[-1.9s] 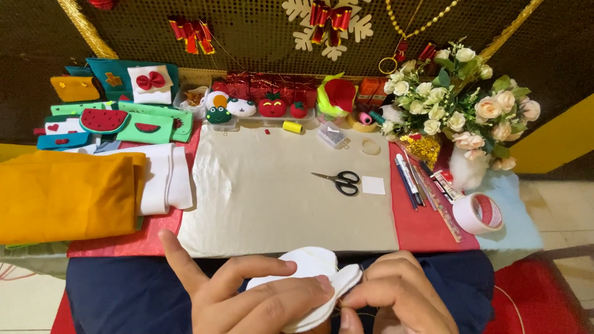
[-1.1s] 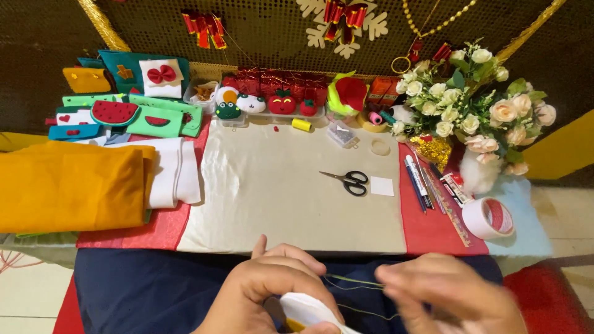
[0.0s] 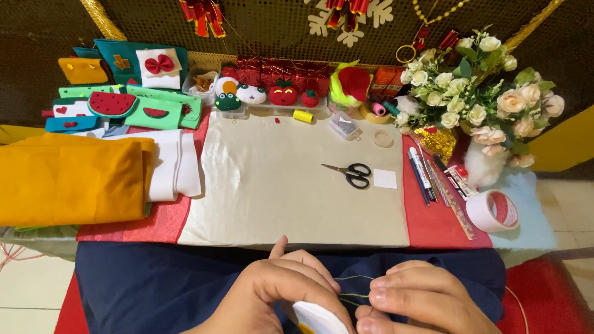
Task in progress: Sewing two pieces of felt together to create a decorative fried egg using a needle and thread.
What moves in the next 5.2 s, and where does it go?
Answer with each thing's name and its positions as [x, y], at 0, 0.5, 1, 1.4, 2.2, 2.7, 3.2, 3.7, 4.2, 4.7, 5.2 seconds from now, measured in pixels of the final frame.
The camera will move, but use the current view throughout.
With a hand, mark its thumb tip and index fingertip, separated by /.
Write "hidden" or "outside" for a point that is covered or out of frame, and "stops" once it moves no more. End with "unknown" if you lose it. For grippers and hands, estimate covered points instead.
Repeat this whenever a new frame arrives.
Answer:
white felt fried egg: [316, 320] [316, 320] [317, 320] [318, 321] [333, 303] [319, 279] [239, 87] [214, 66] [226, 93] [220, 209] [260, 226]
needle with yellow thread: [355, 289] [349, 290] [349, 286] [348, 290] [355, 284] [336, 282] [388, 287] hidden hidden hidden [270, 228]
left hand: outside/[342, 322] outside/[337, 319] outside/[338, 317] outside/[339, 318] [342, 312]/[335, 303] [325, 289]/[328, 274] [265, 101]/[270, 91] [234, 45]/[226, 64] [240, 76]/[232, 90] [251, 197]/[239, 212] [262, 219]/[261, 221]
right hand: [356, 329]/[357, 317] outside/[359, 323] outside/[360, 318] outside/[361, 323] [356, 315]/[352, 320] [388, 281]/[316, 226] [428, 212]/[402, 214] [457, 290]/[423, 264] [470, 237]/[453, 206] outside [328, 318]/[334, 311]

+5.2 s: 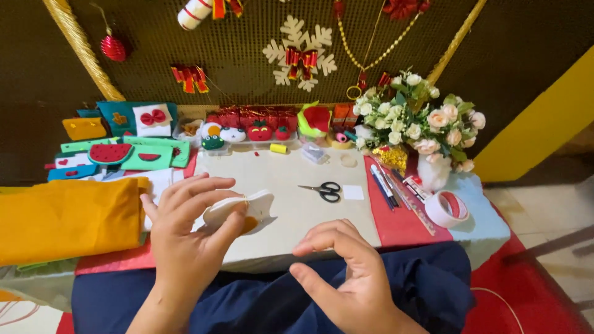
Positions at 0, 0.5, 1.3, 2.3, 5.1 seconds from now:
white felt fried egg: [241, 212] [268, 224] [213, 203] [213, 206] [208, 211]
needle with yellow thread: [247, 202] [270, 206] [301, 212] [339, 205] hidden
left hand: [242, 207]/[242, 207] [276, 220]/[270, 222] [219, 195]/[215, 199] [217, 199]/[212, 200] [216, 207]/[212, 207]
right hand: [294, 264]/[297, 256] [282, 241]/[290, 234] [407, 235]/[416, 234] [505, 222]/[522, 215] unknown

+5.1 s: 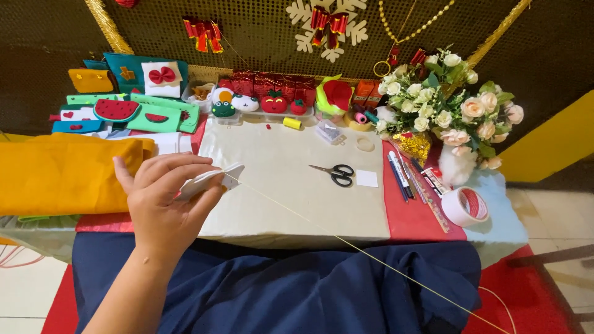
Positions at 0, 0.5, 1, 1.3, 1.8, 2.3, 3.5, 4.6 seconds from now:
white felt fried egg: [212, 181] [212, 184] [279, 238] [304, 263] [307, 270] [306, 268] [295, 276] [293, 278]
needle with yellow thread: hidden hidden [234, 294] [262, 301] [277, 295] [303, 286] [311, 290] [304, 302]
left hand: [221, 178]/[216, 178] [222, 180]/[217, 180] [282, 231]/[283, 227] [308, 262]/[308, 252] [307, 258]/[314, 261] [305, 260]/[310, 258] [301, 280]/[299, 276] [299, 278]/[295, 279]

